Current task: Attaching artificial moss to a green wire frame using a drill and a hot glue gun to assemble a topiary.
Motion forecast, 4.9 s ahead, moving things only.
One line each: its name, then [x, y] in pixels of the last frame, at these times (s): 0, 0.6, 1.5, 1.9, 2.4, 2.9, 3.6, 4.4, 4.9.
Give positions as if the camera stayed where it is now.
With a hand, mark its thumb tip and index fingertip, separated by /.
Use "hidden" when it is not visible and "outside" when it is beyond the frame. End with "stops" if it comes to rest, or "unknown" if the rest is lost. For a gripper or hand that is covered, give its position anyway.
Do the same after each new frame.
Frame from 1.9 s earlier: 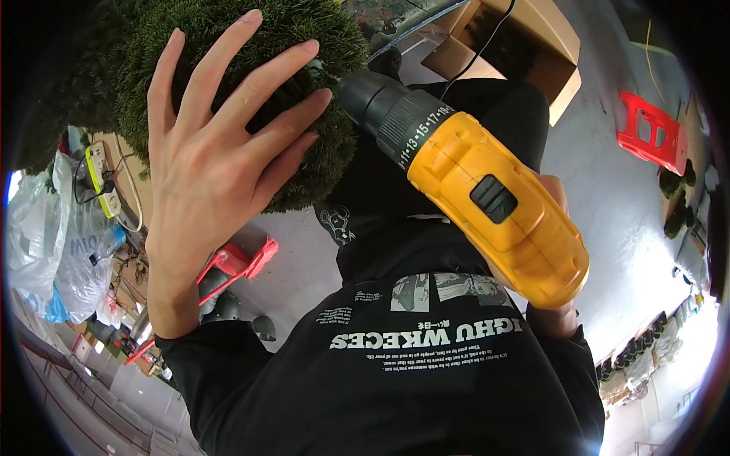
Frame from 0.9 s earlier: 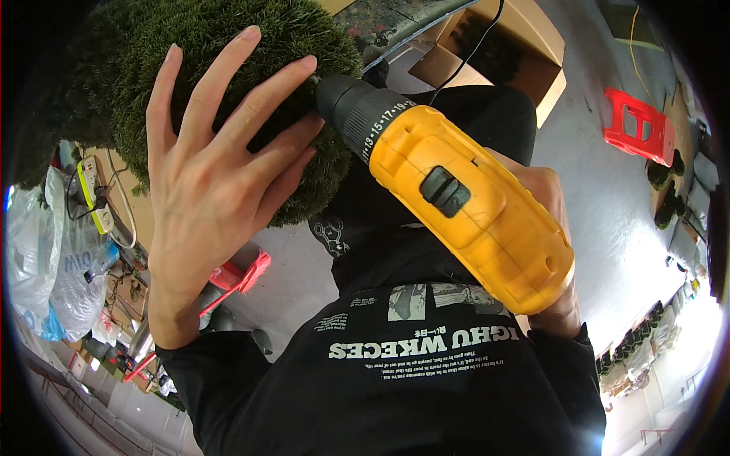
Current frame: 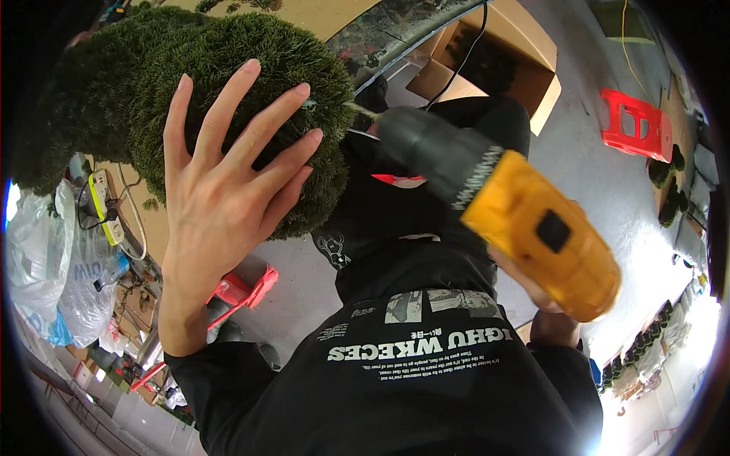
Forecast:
yellow cordless drill: [519, 211] outside hidden hidden hidden outside stops
white hot glue gun: hidden outside hidden hidden hidden hidden [448, 139] [397, 146] [393, 146]
green moss-covered topiary: [200, 108] [180, 87] [176, 87] [173, 101] [175, 93] [179, 91] hidden hidden hidden
left hand: [285, 168]/[303, 139] [289, 178]/[310, 145] [283, 171]/[289, 128] stops

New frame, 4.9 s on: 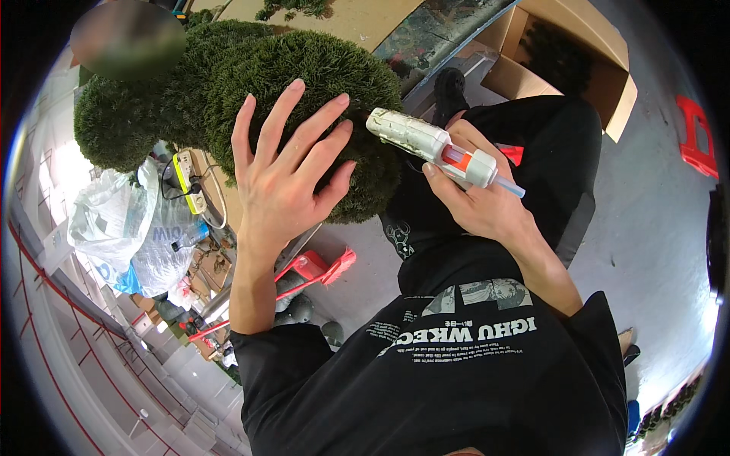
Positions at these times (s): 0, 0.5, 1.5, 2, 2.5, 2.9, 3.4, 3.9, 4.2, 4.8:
white hot glue gun: [436, 146] [436, 148] [434, 147] [426, 151] [422, 157] [421, 156] outside hidden hidden hidden
small artificial moss sprig: hidden hidden hidden hidden hidden hidden hidden hidden [301, 2] [333, 7]
right hand: [429, 171]/[433, 157] [432, 170]/[434, 159] [435, 174]/[437, 158] [434, 178]/[439, 161] [438, 183]/[442, 167] [439, 182]/[441, 166] outside/[538, 11] outside [306, 12]/[316, 1] outside

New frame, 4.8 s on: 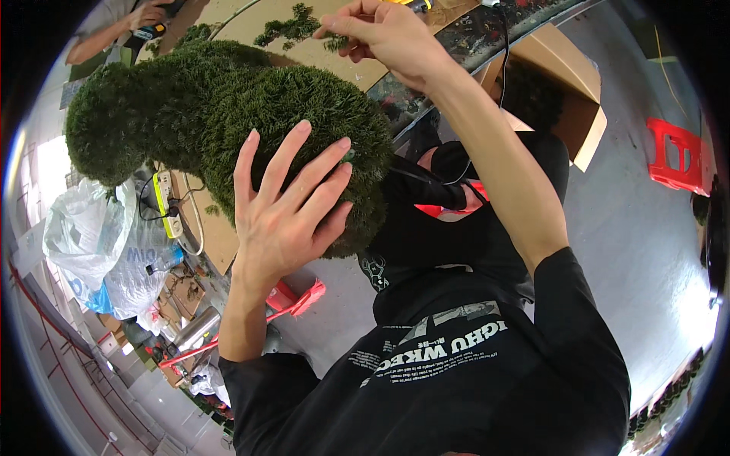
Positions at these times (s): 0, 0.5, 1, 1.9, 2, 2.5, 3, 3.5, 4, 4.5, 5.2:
green moss-covered topiary: [234, 131] [228, 137] [227, 140] [227, 146] [228, 145] [232, 147] [245, 142] [245, 143] [241, 143] stops
small artificial moss sprig: [335, 42] [324, 66] [335, 63] [361, 143] [361, 142] [362, 143] [360, 141] [356, 143] [354, 145] [360, 141] [347, 146]
right hand: [322, 20]/[328, 30] [325, 77]/[332, 66] [340, 74]/[335, 59] [370, 153]/[363, 141] [371, 152]/[364, 142] [372, 150]/[370, 139] [367, 148]/[368, 142] [364, 150]/[367, 146] stops

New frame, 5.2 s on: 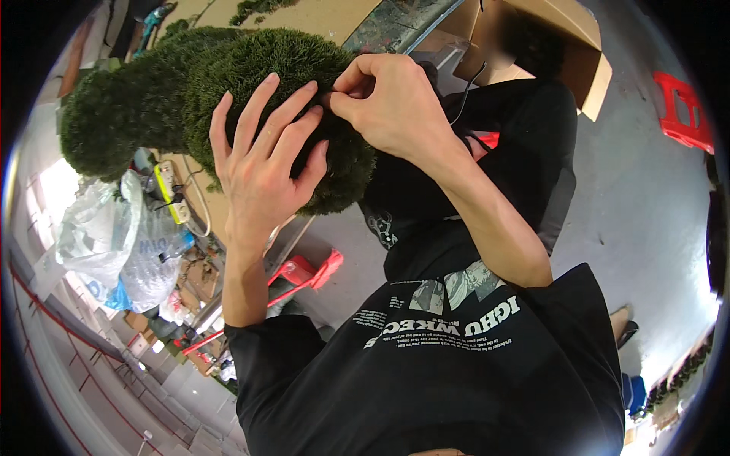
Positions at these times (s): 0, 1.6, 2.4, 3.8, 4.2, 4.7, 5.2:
green moss-covered topiary: [214, 105] [229, 96] [219, 96] [203, 124] [204, 121] [203, 124] [199, 130]
left hand: [314, 138]/[315, 113] [297, 138]/[304, 107] [303, 145]/[307, 116] [286, 168]/[281, 159] [286, 159]/[277, 156] [276, 153]/[293, 134] [279, 152]/[297, 130]
right hand: [337, 95]/[347, 90] [319, 99]/[335, 88] [324, 107]/[346, 85] [302, 142]/[325, 102] [302, 137]/[323, 101] [318, 124]/[333, 99] [319, 180]/[307, 160]

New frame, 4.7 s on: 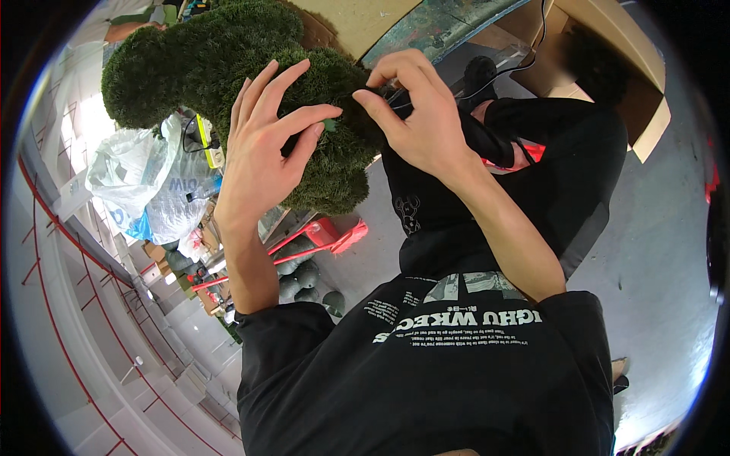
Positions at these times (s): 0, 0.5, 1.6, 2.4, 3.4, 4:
yellow cordless drill: hidden hidden outside [594, 171] [484, 197] [435, 172]
green moss-covered topiary: [243, 85] [238, 91] [225, 89] [245, 100] [248, 100] [251, 104]
left hand: [310, 123]/[329, 108] [313, 123]/[333, 105] [321, 137]/[335, 114] [315, 132]/[332, 104] [316, 128]/[334, 101] [327, 133]/[342, 96]
right hand: [355, 103]/[374, 81] [347, 156]/[338, 135] outside [567, 228]/[584, 168] [487, 252]/[488, 173] [418, 211]/[428, 174]

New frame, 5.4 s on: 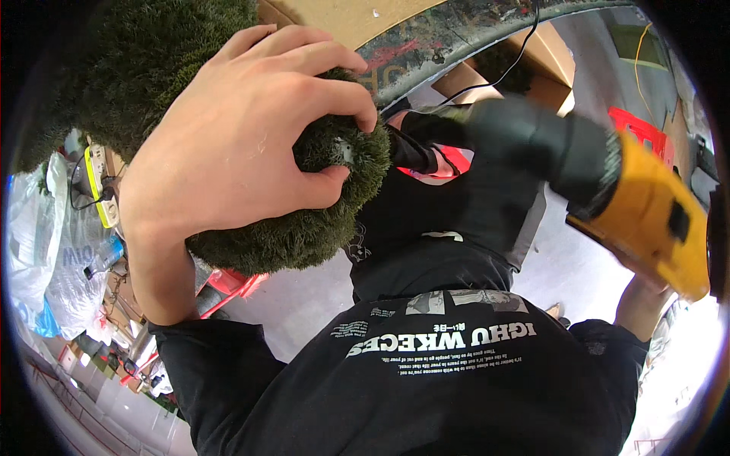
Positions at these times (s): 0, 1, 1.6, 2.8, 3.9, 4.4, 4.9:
yellow cordless drill: [622, 194] outside outside stops
white hot glue gun: outside outside outside outside outside outside [608, 102]
green moss-covered topiary: [200, 103] [194, 57] [171, 61] [199, 91] [172, 55] [173, 51] [177, 61]
left hand: [306, 157]/[343, 118] [301, 164]/[338, 119] [307, 165]/[337, 123] [293, 157]/[325, 127] [308, 167]/[337, 135] [308, 165]/[334, 136] [311, 165]/[342, 136]
right hand: [662, 249]/[651, 203] outside [331, 140]/[365, 132] [388, 162]/[367, 155] outside outside [568, 154]/[564, 113]

